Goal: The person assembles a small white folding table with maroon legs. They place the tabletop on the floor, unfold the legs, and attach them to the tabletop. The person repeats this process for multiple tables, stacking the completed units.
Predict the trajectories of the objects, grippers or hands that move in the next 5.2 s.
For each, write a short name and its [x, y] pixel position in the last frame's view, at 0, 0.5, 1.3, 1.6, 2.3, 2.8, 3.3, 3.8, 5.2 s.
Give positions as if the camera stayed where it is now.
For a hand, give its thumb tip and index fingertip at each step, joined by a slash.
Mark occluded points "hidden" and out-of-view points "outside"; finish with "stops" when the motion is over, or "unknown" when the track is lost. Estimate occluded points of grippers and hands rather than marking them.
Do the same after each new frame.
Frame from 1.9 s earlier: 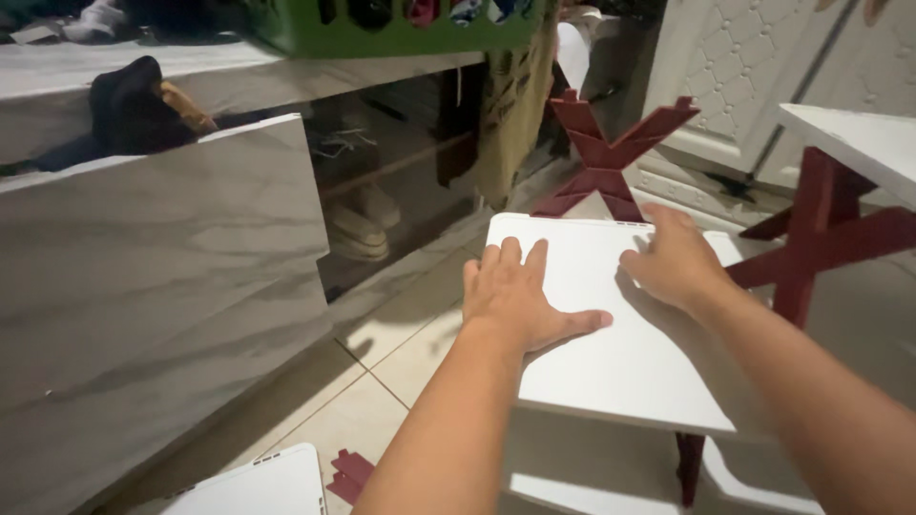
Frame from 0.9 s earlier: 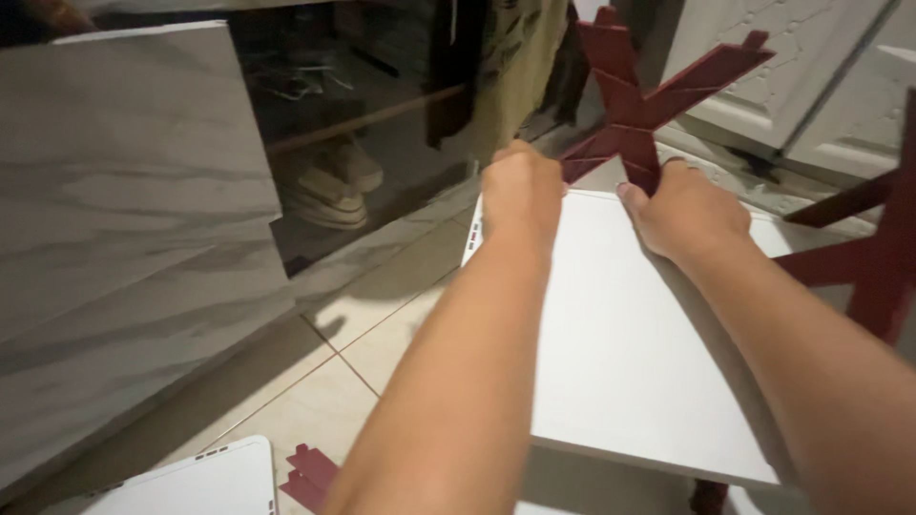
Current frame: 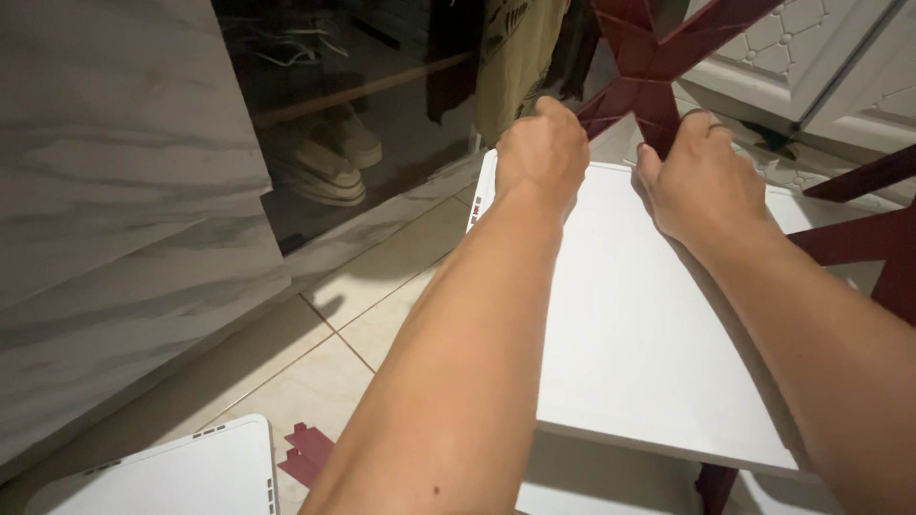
maroon X-shaped leg: [646, 73] [659, 61] [660, 151] [577, 157] [423, 133] [386, 216] [307, 241] [200, 309] [311, 455]
left hand: [561, 153]/[545, 139] [577, 143]/[539, 125] [542, 214]/[519, 181] [487, 236]/[472, 222] [364, 244]/[373, 224] [386, 336]/[369, 296] [337, 328]/[336, 288] [240, 287]/[309, 306] [317, 510]/[309, 478]
right hand: [642, 154]/[698, 137] [648, 142]/[697, 140] [630, 194]/[634, 180] [577, 223]/[606, 204] [490, 260]/[517, 247] [480, 317]/[501, 299] [401, 338]/[419, 318] [328, 368]/[331, 349] [349, 490]/[365, 468]

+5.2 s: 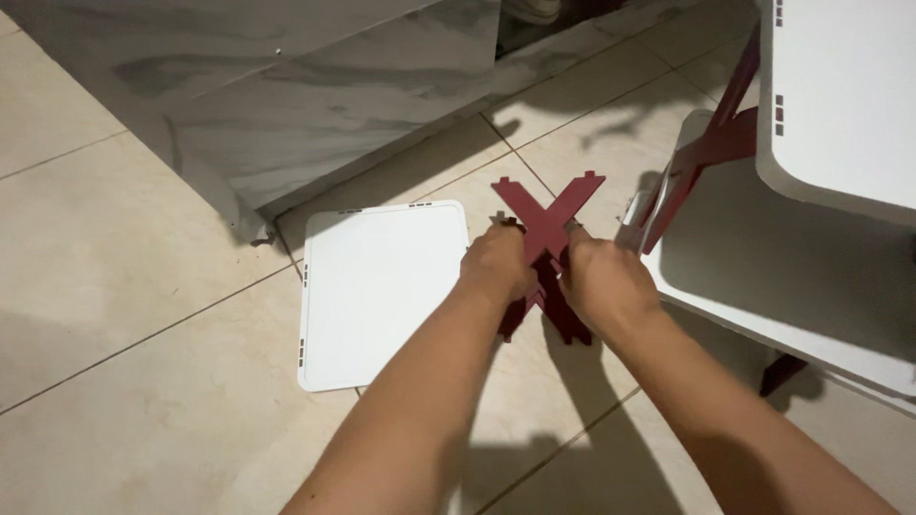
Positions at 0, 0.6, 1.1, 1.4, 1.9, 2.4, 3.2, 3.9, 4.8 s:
maroon X-shaped leg: [545, 229] [543, 259] [541, 265] [542, 275] stops
white square tabletop panel: [852, 93] [852, 93] [852, 93] [852, 93] [852, 93] [852, 93] [852, 93] outside outside
left hand: [531, 281]/[519, 259] [530, 302]/[517, 282] [525, 304]/[517, 288] [539, 262]/[521, 256] [576, 208]/[577, 181] [678, 167]/[701, 109] [763, 150]/[779, 77] [760, 133]/[786, 79] [825, 6]/outside
right hand: [567, 269]/[580, 257] [573, 291]/[574, 280] [566, 304]/[569, 289] [558, 272]/[559, 257] [599, 225]/[595, 189] [701, 175]/[694, 129] [835, 197]/[877, 59] outside/[906, 3] outside

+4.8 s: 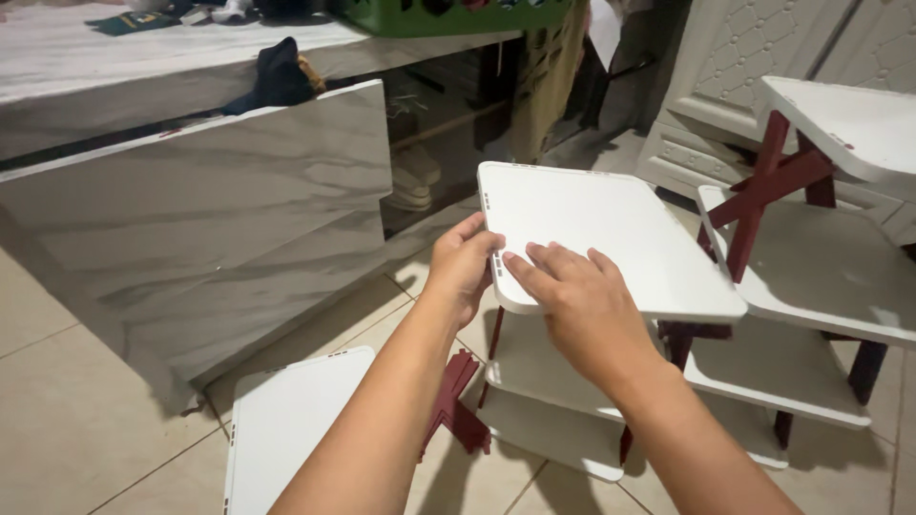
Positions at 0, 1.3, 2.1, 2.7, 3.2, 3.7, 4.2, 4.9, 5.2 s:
white square tabletop panel: [594, 236] [445, 265] [363, 340] [333, 383] [316, 411] [307, 429] [304, 432] [296, 427] [296, 427]
left hand: [498, 240]/[490, 217] [351, 308]/[362, 310] [274, 374]/[285, 381] [243, 413]/[241, 422] [233, 442]/[227, 447] [228, 456]/[218, 457] [250, 452]/[238, 446] [349, 373]/[348, 354] [393, 368]/[393, 346]
right hand: [555, 310]/[512, 260] [514, 259]/[523, 222] [422, 329]/[434, 278] [396, 376]/[394, 334] [379, 407]/[378, 394] [375, 422]/[372, 414] [362, 424]/[360, 410] [412, 359]/[406, 337] [436, 353]/[430, 333]

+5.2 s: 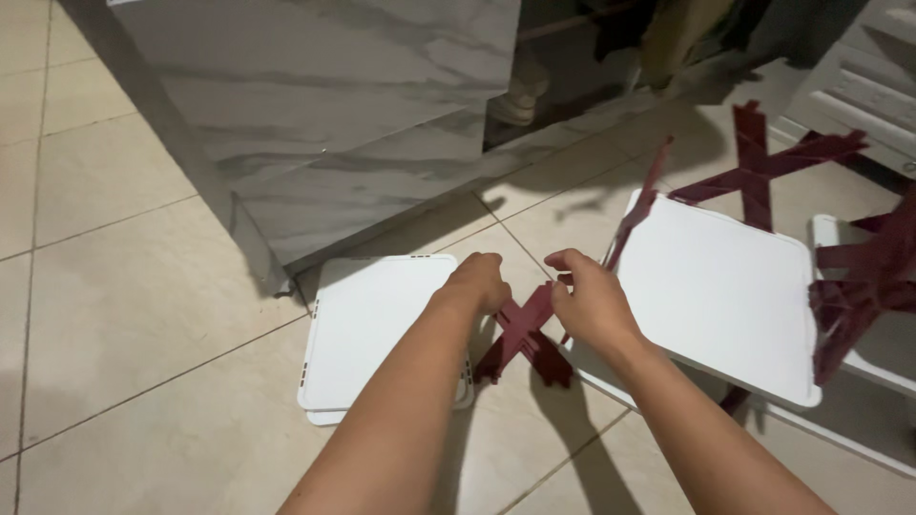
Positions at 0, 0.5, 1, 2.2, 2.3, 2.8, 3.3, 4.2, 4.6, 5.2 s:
left hand: [499, 292]/[496, 269] [559, 295]/[558, 276] [612, 293]/[610, 284] [616, 279]/[602, 278] [616, 278]/[603, 278] [616, 277]/[603, 278] [616, 275]/[603, 273] [618, 271]/[609, 257] [617, 270]/[607, 255] [631, 246]/[612, 246]
right hand: [557, 283]/[550, 260] [616, 288]/[607, 271] [659, 302]/[648, 285] [627, 342]/[628, 299] [627, 343]/[627, 299] [625, 341]/[624, 300] [625, 342]/[624, 299] [629, 344]/[625, 297] [627, 348]/[625, 301] [630, 320]/[630, 277]

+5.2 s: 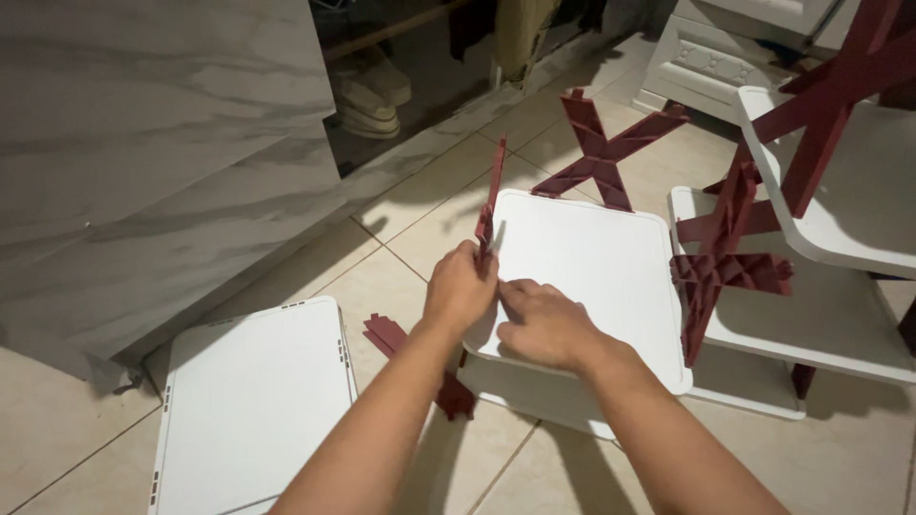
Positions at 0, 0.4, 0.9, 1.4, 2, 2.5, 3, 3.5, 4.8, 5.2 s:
maroon X-shaped leg: [487, 226] [489, 228] [490, 230] [493, 166] [452, 207] [411, 257] [409, 301] [412, 338] [419, 353] [417, 366]
left hand: [495, 258]/[479, 260] [495, 250]/[486, 255] [499, 255]/[486, 266] [509, 203]/[505, 203] [455, 242]/[444, 211] [424, 272]/[409, 266] [416, 297]/[391, 305] [416, 365]/[408, 350] [417, 372]/[402, 361] [403, 339]/[389, 314]
right hand: [503, 343]/[501, 292] [520, 333]/[505, 290] [517, 327]/[504, 286] [500, 335]/[508, 294] [495, 337]/[495, 277] [461, 334]/[453, 281] [435, 353]/[433, 320] [440, 387]/[435, 356] [453, 390]/[438, 361] [431, 361]/[417, 343]

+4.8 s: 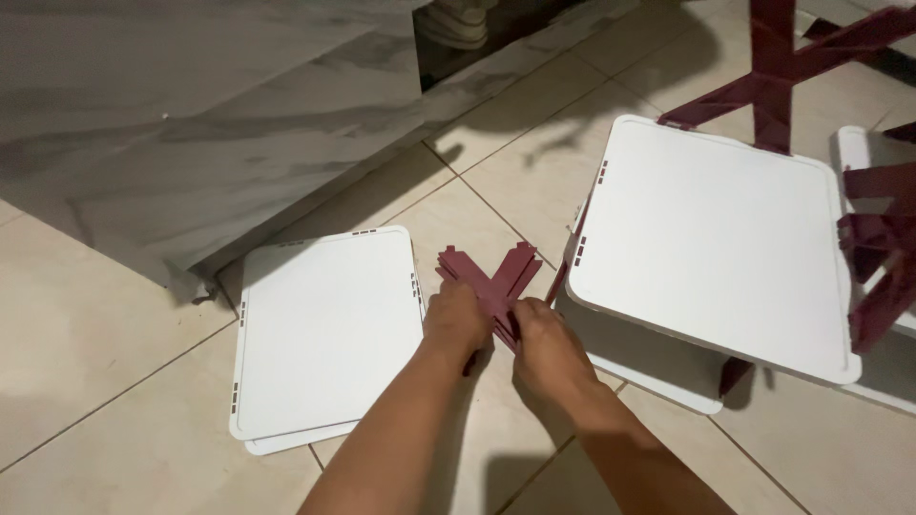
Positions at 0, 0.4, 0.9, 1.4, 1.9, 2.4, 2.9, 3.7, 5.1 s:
maroon X-shaped leg: [887, 250] [887, 250] [887, 250] [887, 250] [887, 250] outside [898, 251] outside [478, 221]
left hand: [488, 314]/[471, 300] [482, 277]/[467, 248] [526, 261]/[521, 220] [653, 258]/[657, 207] [734, 286]/[742, 244] [751, 388]/[746, 289] [796, 396]/[763, 303] [814, 405]/[798, 318] [480, 243]/[479, 230]
right hand: [529, 339]/[513, 306] [519, 307]/[503, 284] [620, 288]/[600, 250] [793, 310]/[794, 272] [866, 321]/[866, 288] [867, 309]/[899, 289] [821, 314]/[824, 312] [864, 273]/[843, 281] [512, 313]/[520, 257]

